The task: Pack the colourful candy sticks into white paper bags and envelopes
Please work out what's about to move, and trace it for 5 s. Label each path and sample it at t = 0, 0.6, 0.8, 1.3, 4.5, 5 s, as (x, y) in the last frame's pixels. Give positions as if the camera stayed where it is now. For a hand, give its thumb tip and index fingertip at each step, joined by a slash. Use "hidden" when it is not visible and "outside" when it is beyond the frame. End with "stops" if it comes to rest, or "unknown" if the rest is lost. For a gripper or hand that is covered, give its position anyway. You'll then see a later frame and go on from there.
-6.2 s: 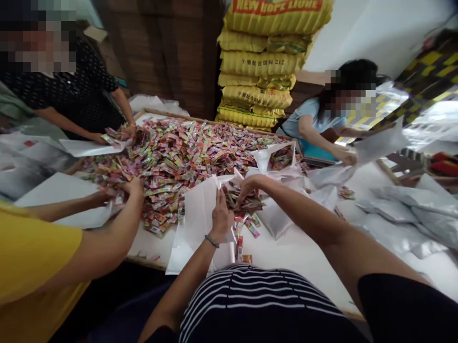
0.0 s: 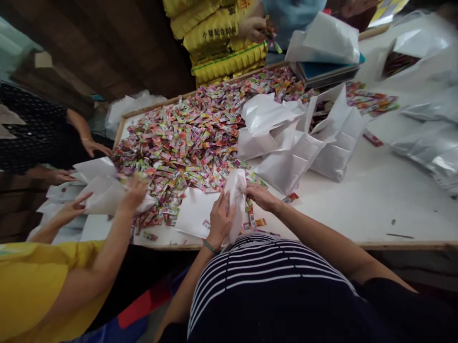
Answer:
white paper bag: (235, 200) (218, 201) (209, 196) (212, 200) (201, 200) (202, 217)
left hand: (232, 205)/(228, 192) (198, 202)/(199, 190) (187, 204)/(195, 201) (204, 208)/(210, 198) (210, 188)/(202, 171) (205, 198)/(203, 193)
right hand: (240, 191)/(243, 193) (222, 184)/(223, 182) (217, 184)/(220, 182) (226, 198)/(227, 201) unknown

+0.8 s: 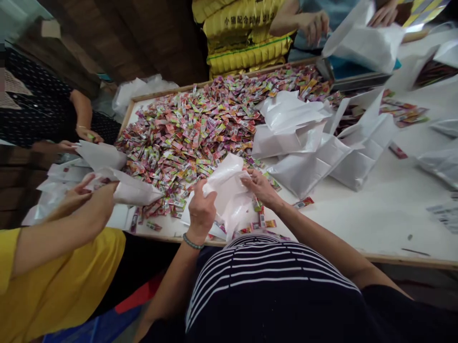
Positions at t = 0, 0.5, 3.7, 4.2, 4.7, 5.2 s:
white paper bag: (230, 191) (226, 195) (218, 194) (217, 211) (216, 219) (215, 203)
handful of colourful candy sticks: hidden hidden hidden (221, 190) (212, 202) (216, 185)
left hand: (207, 196)/(215, 195) (218, 203)/(223, 193) (231, 182)/(223, 164) (223, 193)/(220, 187) (206, 207)/(203, 201) (211, 194)/(204, 175)
right hand: (242, 178)/(242, 177) (241, 194)/(241, 198) unknown

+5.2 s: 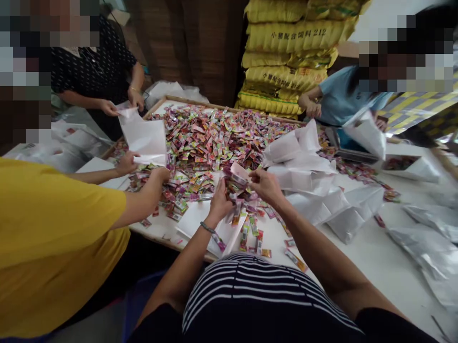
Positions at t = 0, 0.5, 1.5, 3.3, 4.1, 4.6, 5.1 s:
white paper bag: (233, 210) (217, 214) (222, 221) hidden (226, 204) (229, 214) (234, 201)
handful of colourful candy sticks: (238, 193) (229, 188) (239, 194) hidden hidden hidden hidden
handful of colourful candy sticks: hidden hidden hidden (231, 167) (227, 177) (224, 188) (234, 194)
left hand: (230, 200)/(228, 180) (218, 209)/(211, 186) (229, 201)/(214, 178) unknown
right hand: (249, 184)/(247, 179) (238, 192)/(241, 190) (245, 186)/(240, 189) (227, 176)/(235, 169) unknown

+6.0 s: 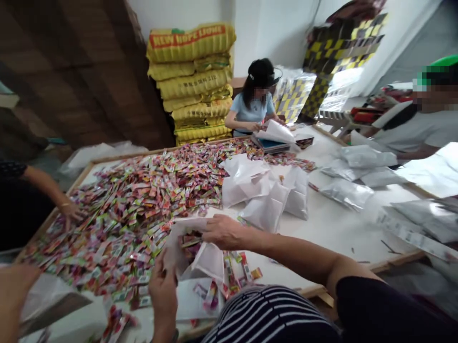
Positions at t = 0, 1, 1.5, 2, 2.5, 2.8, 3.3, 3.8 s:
white paper bag: (197, 250) (236, 189) (247, 171) stops
white paper bag: hidden hidden (196, 277) (209, 271) (199, 261) (206, 255) (207, 251) (199, 254)
loose colourful candy sticks: hidden (271, 241) (280, 252) (240, 232) (227, 233) (237, 235) stops

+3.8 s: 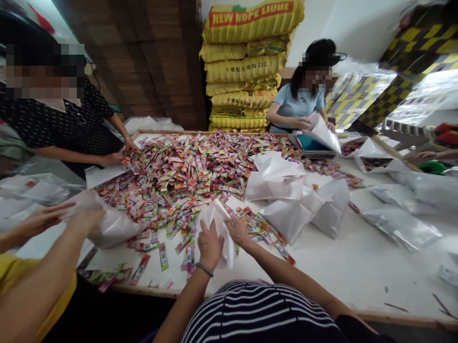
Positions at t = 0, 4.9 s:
white paper bag: (217, 231) (205, 246)
left hand: (214, 236)/(212, 221) (185, 252)/(182, 227)

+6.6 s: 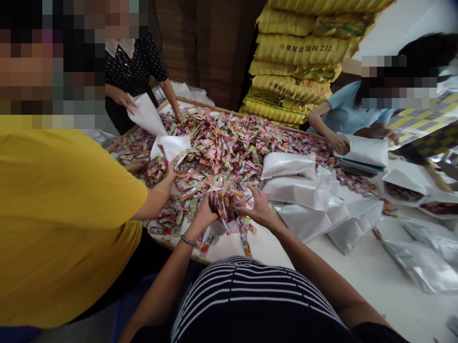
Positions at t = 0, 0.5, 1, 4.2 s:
white paper bag: (229, 219) (241, 209) (240, 212) (272, 240)
handful of colourful candy sticks: (228, 202) (238, 204) (236, 207) (272, 224)
left hand: (219, 215)/(215, 192) (227, 217)/(228, 191) unknown
right hand: (238, 210)/(242, 191) (259, 203)/(256, 197) (247, 224)/(241, 216) (282, 232)/(281, 234)

